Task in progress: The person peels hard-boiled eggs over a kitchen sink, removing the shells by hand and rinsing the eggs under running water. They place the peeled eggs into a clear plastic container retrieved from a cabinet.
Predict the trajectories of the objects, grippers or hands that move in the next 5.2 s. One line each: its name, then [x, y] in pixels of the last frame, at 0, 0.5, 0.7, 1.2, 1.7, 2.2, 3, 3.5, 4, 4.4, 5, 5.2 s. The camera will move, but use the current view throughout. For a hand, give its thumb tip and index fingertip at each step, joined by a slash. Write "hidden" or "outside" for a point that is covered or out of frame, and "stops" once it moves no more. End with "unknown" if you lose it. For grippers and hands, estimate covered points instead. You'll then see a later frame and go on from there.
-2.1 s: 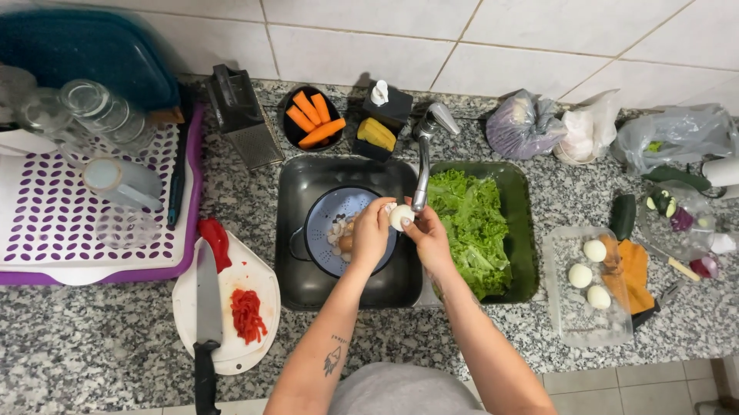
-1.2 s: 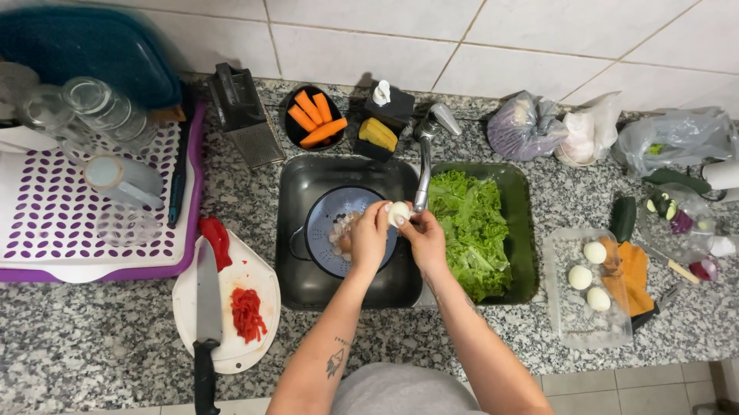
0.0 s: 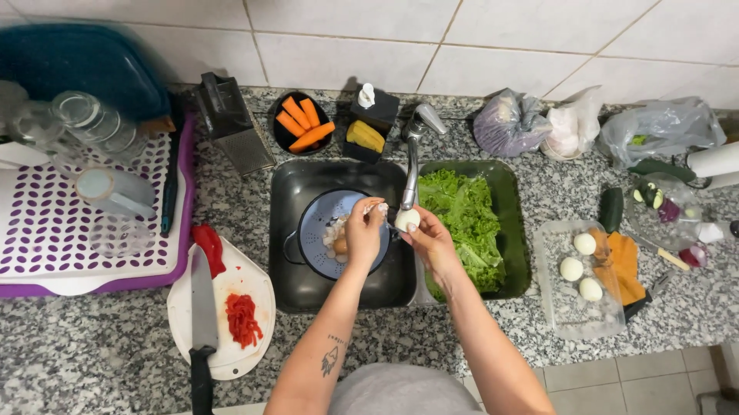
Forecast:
hard-boiled egg: [408, 220] [405, 266] [425, 288] [580, 307] stops
hard-boiled egg: [341, 246] hidden hidden hidden [357, 242] [355, 237] [397, 223] [392, 215] [401, 218] stops
left hand: [377, 207]/[379, 200] [381, 234]/[380, 236] [400, 219]/[394, 212] [399, 224]/[409, 228] [354, 237]/[347, 236] [364, 242]/[356, 231] [388, 214]/[390, 216] [384, 212]/[389, 199] [394, 209]/[397, 198] stops
right hand: [409, 225]/[411, 207] [408, 267]/[408, 254] [422, 289]/[429, 274] [570, 305]/[589, 299] [422, 250]/[417, 244] [373, 249]/[380, 223] [392, 232]/[398, 213] [397, 219]/[403, 210] [392, 225]/[409, 205] [395, 227]/[410, 206] [397, 223]/[410, 205] [392, 227]/[407, 209]

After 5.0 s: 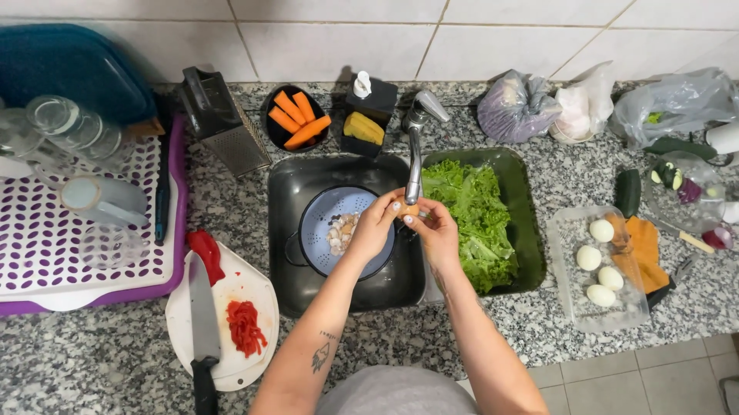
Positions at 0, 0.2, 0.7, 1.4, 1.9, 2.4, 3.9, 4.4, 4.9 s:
hard-boiled egg: [409, 209] [406, 212] [405, 212] [401, 211] [391, 213] [386, 210] [400, 208] stops
left hand: [400, 202]/[405, 189] [399, 205]/[403, 192] [392, 202]/[399, 195] [393, 208]/[390, 198] [390, 211]/[381, 202] [364, 228]/[361, 213] [392, 209]/[386, 200] stops
right hand: [403, 217]/[416, 198] [398, 222]/[413, 201] [409, 218]/[417, 201] [411, 216]/[409, 205] [399, 213]/[398, 208] [381, 220]/[392, 204] [398, 212]/[406, 197] [401, 211]/[404, 197] [405, 209]/[405, 196]

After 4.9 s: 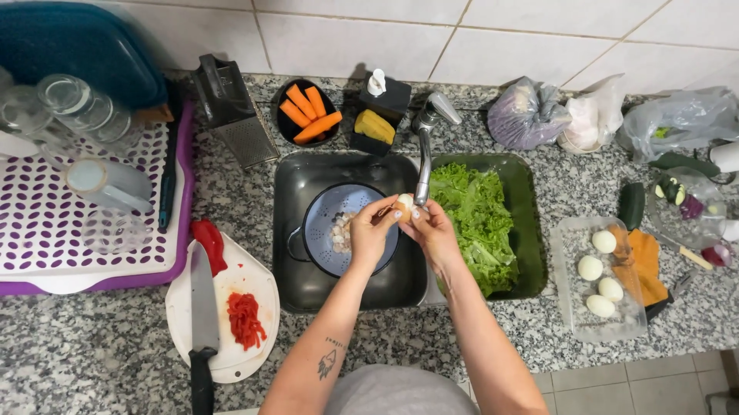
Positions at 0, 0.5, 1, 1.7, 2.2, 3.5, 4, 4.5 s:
left hand: [402, 212]/[394, 196] [404, 214]/[396, 204] [400, 210]/[397, 206] [400, 211]/[397, 199] [399, 213]/[396, 197] [408, 217]/[398, 195] [379, 204]/[392, 194] [379, 200]/[385, 193]

